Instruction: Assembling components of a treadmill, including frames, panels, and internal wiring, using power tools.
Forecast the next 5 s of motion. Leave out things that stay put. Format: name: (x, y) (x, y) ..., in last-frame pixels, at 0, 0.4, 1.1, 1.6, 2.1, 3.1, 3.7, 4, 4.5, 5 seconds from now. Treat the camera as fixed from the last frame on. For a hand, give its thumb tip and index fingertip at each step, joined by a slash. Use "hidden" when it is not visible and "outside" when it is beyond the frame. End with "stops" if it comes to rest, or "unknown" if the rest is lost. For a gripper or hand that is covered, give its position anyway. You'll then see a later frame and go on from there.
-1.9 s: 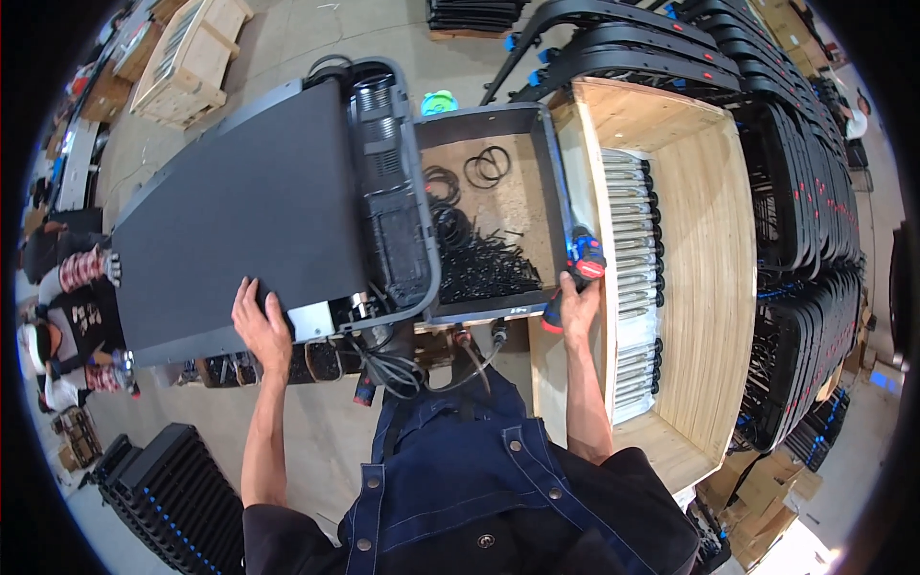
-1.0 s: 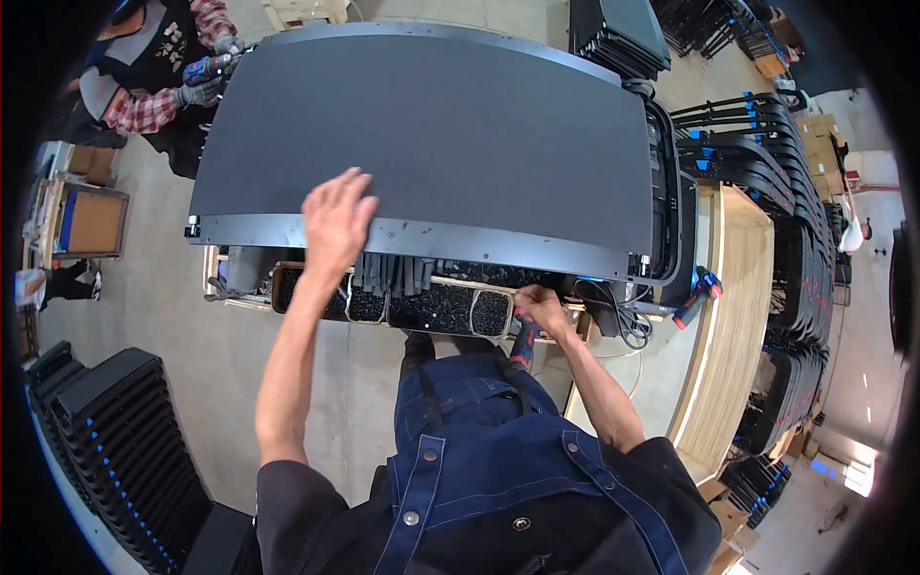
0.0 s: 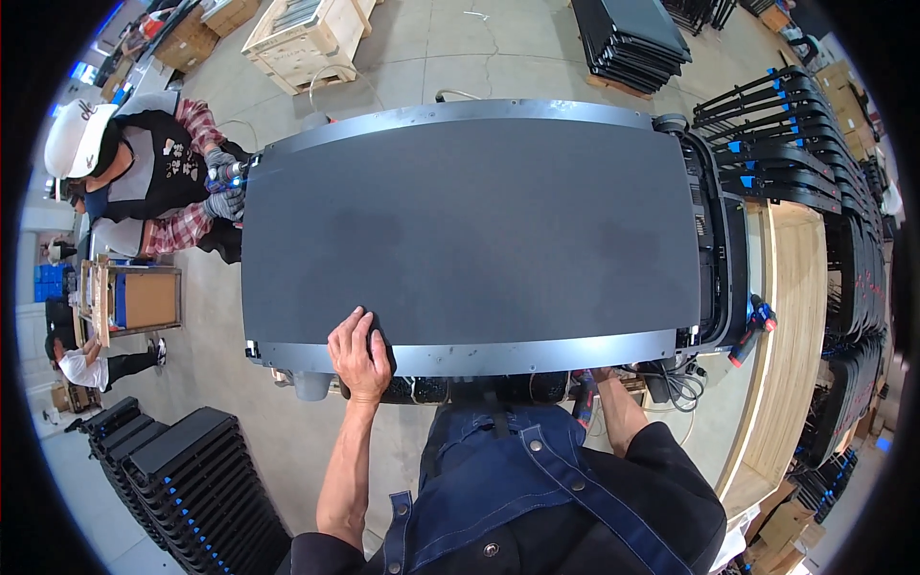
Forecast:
black treadmill deck: (479, 234) (475, 233) (496, 306) (558, 193) (581, 184) (518, 248) (561, 268) stops
blue and red cordless drill: (584, 401) (584, 401) (584, 401) (584, 401) (584, 401) hidden (589, 381) (598, 393) (627, 415) (637, 410)
left hand: (373, 334)/(368, 315) (387, 333)/(374, 310) (349, 424)/(358, 400) (211, 317)/(143, 154) (408, 22)/(377, 26) (355, 301)/(344, 275) (536, 405)/(535, 397) (552, 386)/(544, 368) (547, 382)/(540, 375) (534, 382)/(535, 380)
right hand: (589, 327)/(578, 324) (583, 326)/(569, 323) (592, 400)/(587, 380) (571, 266)/(562, 259) (569, 314)/(559, 302) (551, 415)/(575, 374) (571, 390)/(603, 377) (591, 409)/(614, 381) (622, 443)/(619, 422) (631, 431)/(628, 414)

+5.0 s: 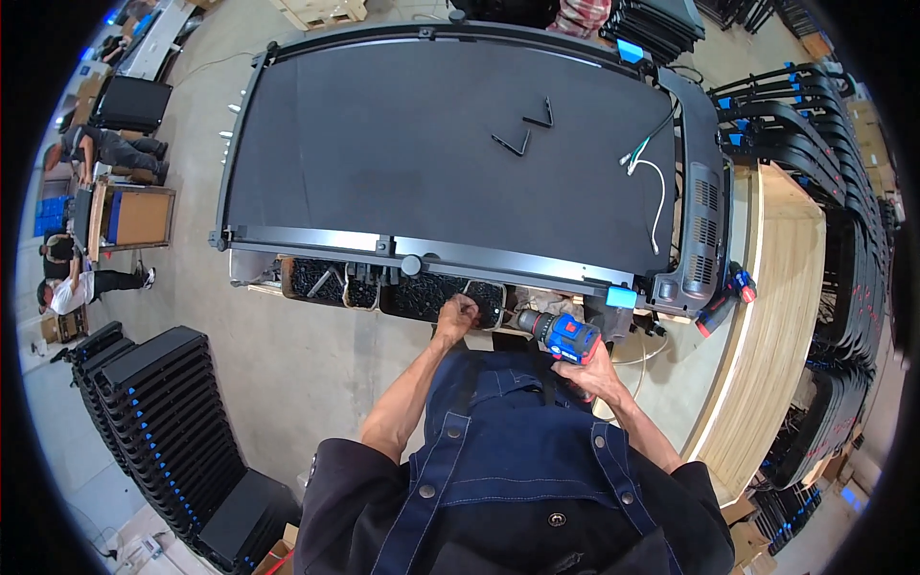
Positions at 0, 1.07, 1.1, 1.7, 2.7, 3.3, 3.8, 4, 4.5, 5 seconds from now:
blue and red cordless drill: (566, 339) (583, 319) (587, 312) (628, 319) (659, 336) (647, 302) (641, 286) (637, 286) (626, 276) (641, 315)
small black screw: hidden (510, 272) (514, 264) (576, 252) (613, 272) hidden hidden hidden hidden hidden
left hand: (475, 305)/(476, 304) (500, 253)/(502, 269) (502, 245)/(506, 261) (519, 140)/(526, 137) (572, 264)/(573, 261) (585, 257)/(584, 248) (584, 256)/(585, 248) (586, 256)/(587, 249) (588, 255)/(588, 251) (499, 308)/(497, 297)
right hand: (560, 367)/(560, 347) (569, 344)/(572, 316) (568, 339)/(572, 314) (603, 340)/(608, 327) (633, 355)/(644, 328) (650, 336)/(660, 324) (651, 322)/(659, 306) (649, 320)/(656, 302) (655, 295)/(646, 268) (634, 348)/(636, 324)

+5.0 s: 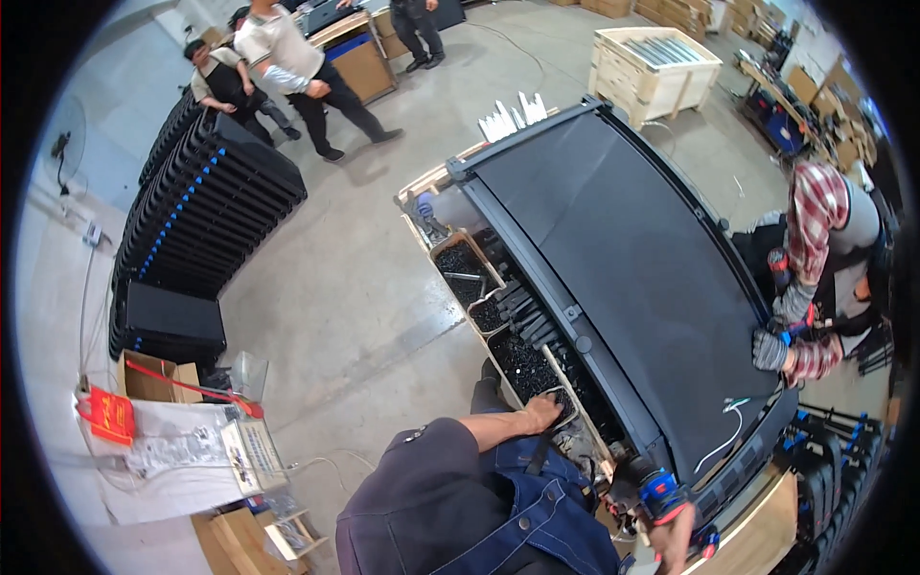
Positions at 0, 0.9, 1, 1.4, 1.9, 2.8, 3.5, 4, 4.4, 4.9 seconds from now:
black treadmill deck: (632, 280) (632, 280) (632, 280) (632, 280) (632, 280) (632, 280) (632, 280) (632, 280) (633, 296) (632, 299)
blue and red cordless drill: (660, 496) (621, 497) (624, 498) (629, 497) (628, 511) (672, 481) (672, 479) (644, 492) (567, 457) (577, 447)
small metal screw: hidden hidden hidden (598, 439) (620, 447) hidden hidden hidden hidden hidden
left hand: (554, 417)/(560, 409) (551, 409)/(553, 400) (567, 412)/(569, 405) (598, 423)/(601, 424) (621, 435)/(621, 435) (645, 453)/(646, 474) (634, 462)/(632, 480) (557, 339)/(565, 323) (536, 313)/(545, 302) (541, 299)/(545, 296)
right hand: (636, 513)/(651, 499) (598, 512)/(614, 500) (598, 511)/(614, 498) (599, 508)/(616, 492) (596, 517)/(616, 505) (649, 512)/(667, 498) (660, 510)/(672, 499) (614, 517)/(634, 498) (546, 465)/(572, 469) (564, 393)/(559, 394)

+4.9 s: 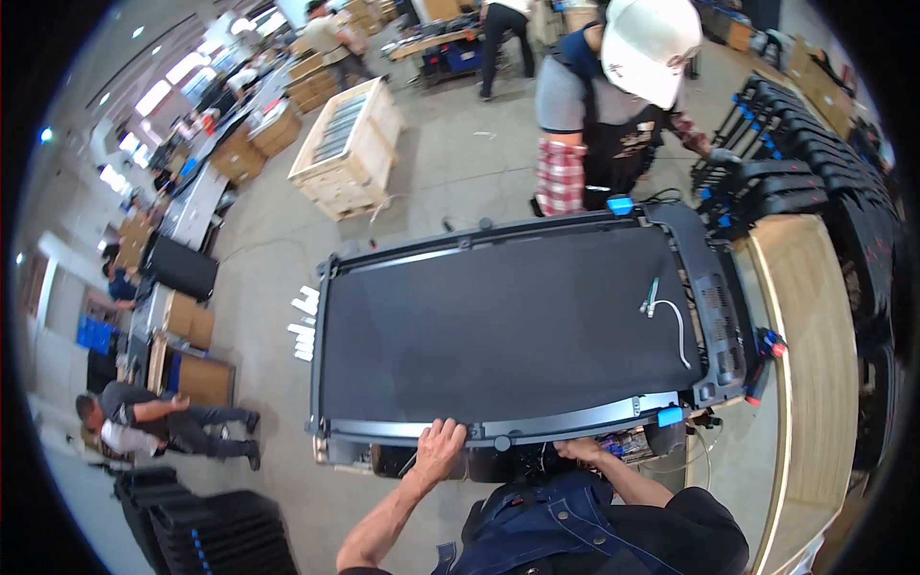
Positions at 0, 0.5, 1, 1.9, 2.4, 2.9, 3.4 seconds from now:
black treadmill deck: (517, 328) (456, 392) (327, 416) (257, 382) (244, 393) (220, 394) (200, 375)
left hand: (458, 440)/(457, 437) (404, 535)/(356, 510) outside/(213, 570) (151, 445)/(158, 433) (196, 439)/(198, 433) (179, 422)/(183, 420) (173, 417)/(176, 414)
right hand: (559, 438)/(559, 440) (484, 414)/(491, 421) (383, 436)/(395, 441) (236, 413)/(243, 421) (189, 364)/(193, 372) (186, 341)/(188, 350) (185, 328)/(189, 333)

